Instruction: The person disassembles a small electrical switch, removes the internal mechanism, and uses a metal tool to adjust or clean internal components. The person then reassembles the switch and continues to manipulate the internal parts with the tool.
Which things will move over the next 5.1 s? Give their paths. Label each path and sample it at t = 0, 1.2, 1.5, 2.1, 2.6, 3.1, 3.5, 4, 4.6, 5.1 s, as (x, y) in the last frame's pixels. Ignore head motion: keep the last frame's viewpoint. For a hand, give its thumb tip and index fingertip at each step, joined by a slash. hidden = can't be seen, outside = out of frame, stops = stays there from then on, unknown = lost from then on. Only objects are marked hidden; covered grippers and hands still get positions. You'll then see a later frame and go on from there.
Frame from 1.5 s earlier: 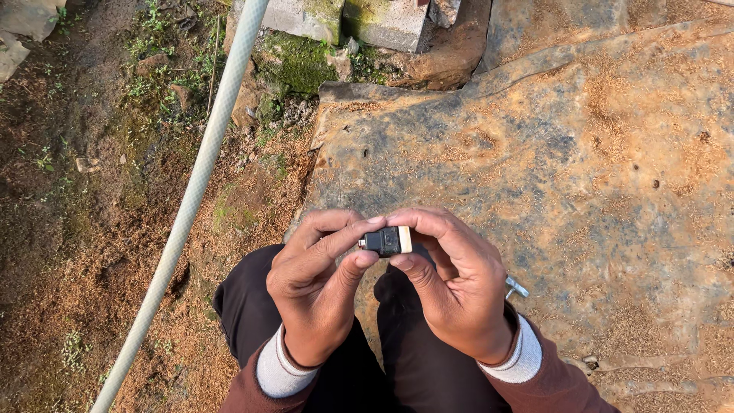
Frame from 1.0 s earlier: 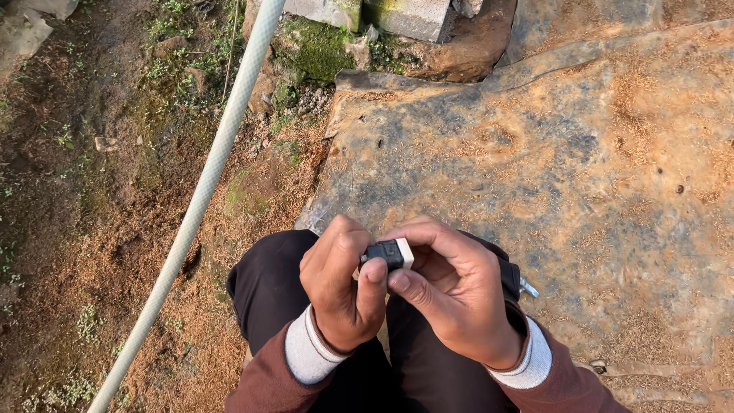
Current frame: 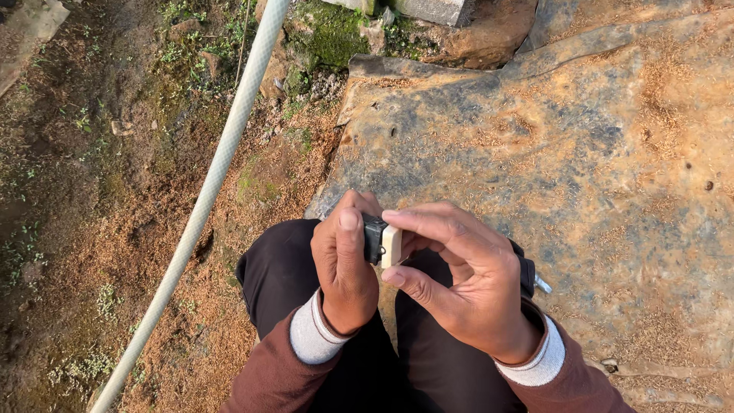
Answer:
black and cream electrical switch: (381, 242) (385, 238) (376, 247) (378, 241) (377, 247) (379, 249) (400, 229) (402, 243) (404, 246) (400, 252)
left hand: (347, 213)/(373, 237) (354, 203)/(388, 232) (351, 209)/(392, 237) (344, 207)/(385, 230) (333, 216)/(377, 244) (347, 236)/(364, 238) (380, 252)/(384, 195) (399, 274)/(383, 220) (404, 273)/(377, 231) (400, 273)/(373, 232)
right hand: (388, 275)/(391, 214) (391, 263)/(398, 205) (391, 272)/(389, 218) (388, 259)/(387, 209) (394, 264)/(384, 215) (400, 265)/(386, 220) (414, 250)/(436, 224) (417, 260)/(443, 248) (418, 268)/(442, 257) (417, 282)/(434, 281)

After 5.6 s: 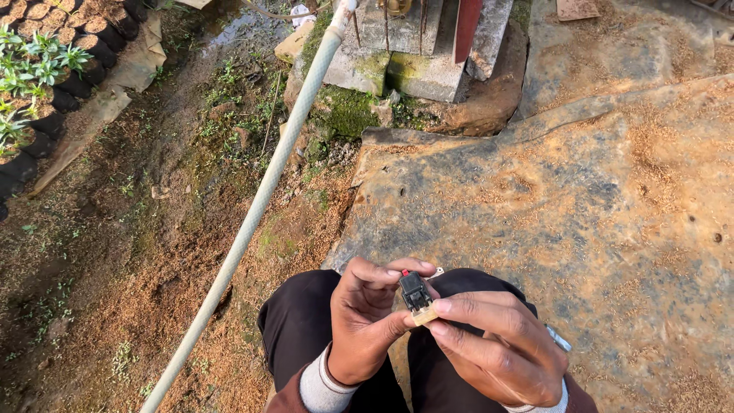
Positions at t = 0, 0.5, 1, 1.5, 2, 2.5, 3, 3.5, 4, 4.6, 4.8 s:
black and cream electrical switch: (417, 297) (430, 292) (434, 292) (434, 292) (437, 293) (437, 297) (439, 302) (442, 297) (447, 301) (414, 300) (407, 308)
left hand: (415, 320)/(394, 279) (426, 315)/(409, 274) (429, 315)/(413, 274) (427, 319)/(413, 275) (432, 320)/(416, 278) (432, 322)/(413, 279) (433, 327)/(416, 284) (438, 330)/(418, 283) (446, 338)/(424, 288) (415, 323)/(413, 272) (414, 320)/(400, 279)
right hand: (422, 320)/(442, 323) (434, 318)/(448, 322) (439, 316)/(453, 320) (436, 318)/(451, 322) (439, 319)/(458, 323) (441, 317)/(460, 322) (440, 323)/(460, 328) (442, 320)/(465, 325) (451, 329)/(475, 324) (430, 331)/(438, 329) (434, 307)/(441, 298)

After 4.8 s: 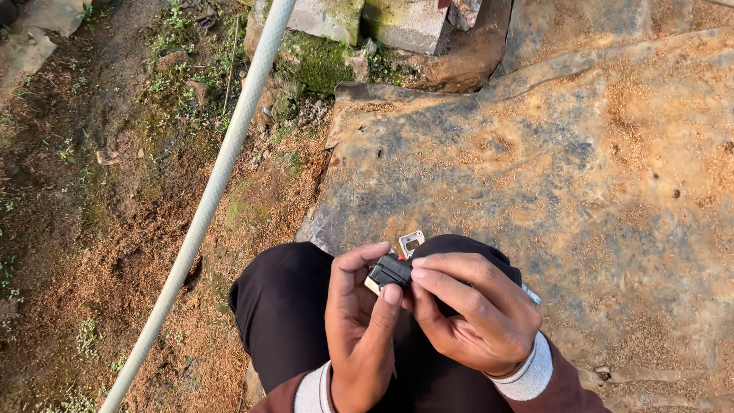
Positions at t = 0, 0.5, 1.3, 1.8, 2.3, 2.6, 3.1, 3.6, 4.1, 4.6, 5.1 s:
black and cream electrical switch: (389, 275) (383, 281) (381, 288) (379, 289) (382, 293) (383, 293) (386, 293) (387, 296) (385, 293) (369, 284) (378, 285)
left hand: (397, 287)/(381, 245) (379, 290)/(370, 273) (369, 289)/(367, 285) (384, 295)/(361, 284) (388, 301)/(373, 272) (387, 301)/(373, 274) (370, 296)/(386, 266) (366, 290)/(395, 269) (365, 287)/(391, 263) (369, 294)/(364, 252) (371, 300)/(373, 251)
right hand: (418, 274)/(427, 265) (409, 283)/(411, 266) (407, 286)/(409, 270) (407, 288)/(407, 267) (408, 292)/(409, 269) (408, 293)/(411, 270) (410, 293)/(416, 277) (411, 294)/(415, 281) (410, 290)/(410, 277) (406, 292)/(406, 274) (412, 289)/(412, 273)

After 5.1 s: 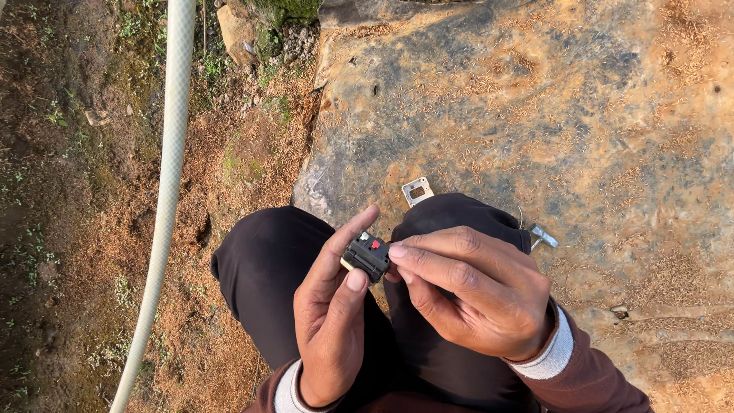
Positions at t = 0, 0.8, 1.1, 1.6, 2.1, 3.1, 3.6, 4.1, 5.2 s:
black and cream electrical switch: (366, 257) (400, 275) (407, 279) (395, 280) (396, 287) (409, 283) (412, 277) (425, 302) (419, 284)
left hand: (359, 272)/(362, 214) (399, 277)/(383, 244) (410, 274)/(388, 248) (408, 283)/(378, 261) (408, 285)/(390, 254) (412, 297)/(392, 287) (414, 291)/(399, 267) (437, 306)/(400, 284) (417, 307)/(400, 284)
right hand: (404, 260)/(400, 248) (410, 273)/(424, 263) (421, 276)/(427, 265) (411, 277)/(419, 267) (418, 289)/(422, 280) (430, 284)/(443, 256) (433, 285)/(447, 255) (454, 271)/(447, 257) (438, 286)/(454, 250)

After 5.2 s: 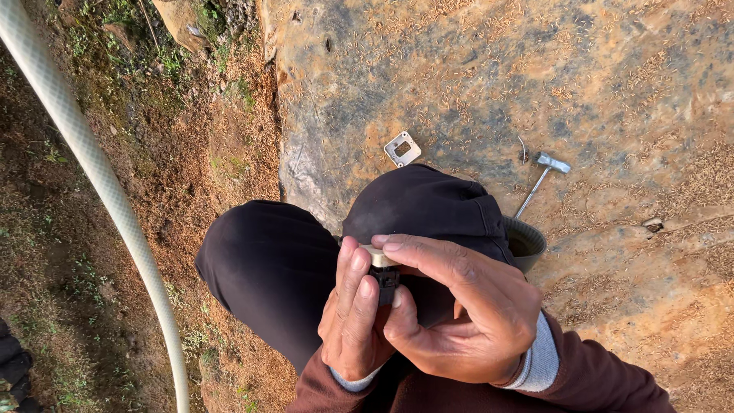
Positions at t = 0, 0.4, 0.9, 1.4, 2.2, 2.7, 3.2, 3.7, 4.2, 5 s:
black and cream electrical switch: (382, 273) (376, 273) (389, 270) (386, 244) (414, 252) (412, 258) (403, 263) (398, 262) (402, 256) (410, 271)
left hand: (399, 286)/(364, 275) (395, 288)/(360, 278) (384, 267)/(356, 264) (385, 260)/(366, 254) (415, 275)/(395, 271) (409, 286)/(394, 278) (409, 282)/(377, 270) (398, 276)/(368, 259) (399, 264)/(380, 236) (421, 304)/(417, 236)
right hand: (396, 277)/(399, 239) (392, 279)/(394, 239) (410, 264)/(408, 226) (546, 145)/(539, 142) (476, 219)/(483, 194) (429, 282)/(438, 244) (421, 280)/(429, 243) (409, 282)/(422, 240) (407, 277)/(420, 234) (414, 294)/(430, 287)

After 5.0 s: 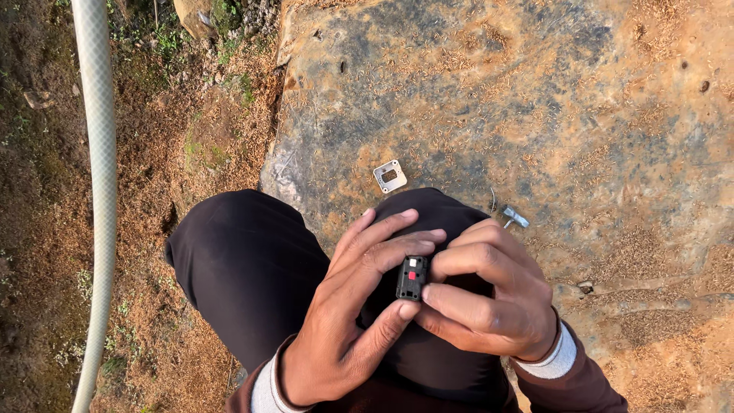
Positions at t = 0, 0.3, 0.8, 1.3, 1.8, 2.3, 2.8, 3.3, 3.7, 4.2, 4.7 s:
black and cream electrical switch: (412, 278) (415, 273) (407, 264) (402, 264) (404, 253) (403, 262) (348, 251) (396, 244) (410, 251) (408, 250) (415, 252)
thin curved metal tool: (493, 198) (493, 198) (493, 198) (493, 198) (493, 198) (493, 198) (493, 198) (493, 198) (508, 196) (534, 191) (458, 273)
left hand: (420, 308)/(425, 245) (420, 299)/(429, 245) (405, 285)/(415, 245) (400, 284)/(414, 246) (405, 277)/(410, 233) (406, 288)/(409, 235) (359, 270)/(338, 222) (405, 267)/(384, 222) (418, 281)/(401, 228) (415, 277)/(406, 221) (424, 280)/(415, 221)
right hand: (404, 303)/(432, 293) (403, 295)/(426, 295) (396, 287)/(415, 282) (396, 285)/(409, 282) (393, 283)/(413, 265) (398, 297)/(420, 266) (517, 234)/(522, 237) (481, 187)/(490, 185) (486, 188)/(490, 181) (537, 186)/(538, 180) (497, 299)/(497, 279)

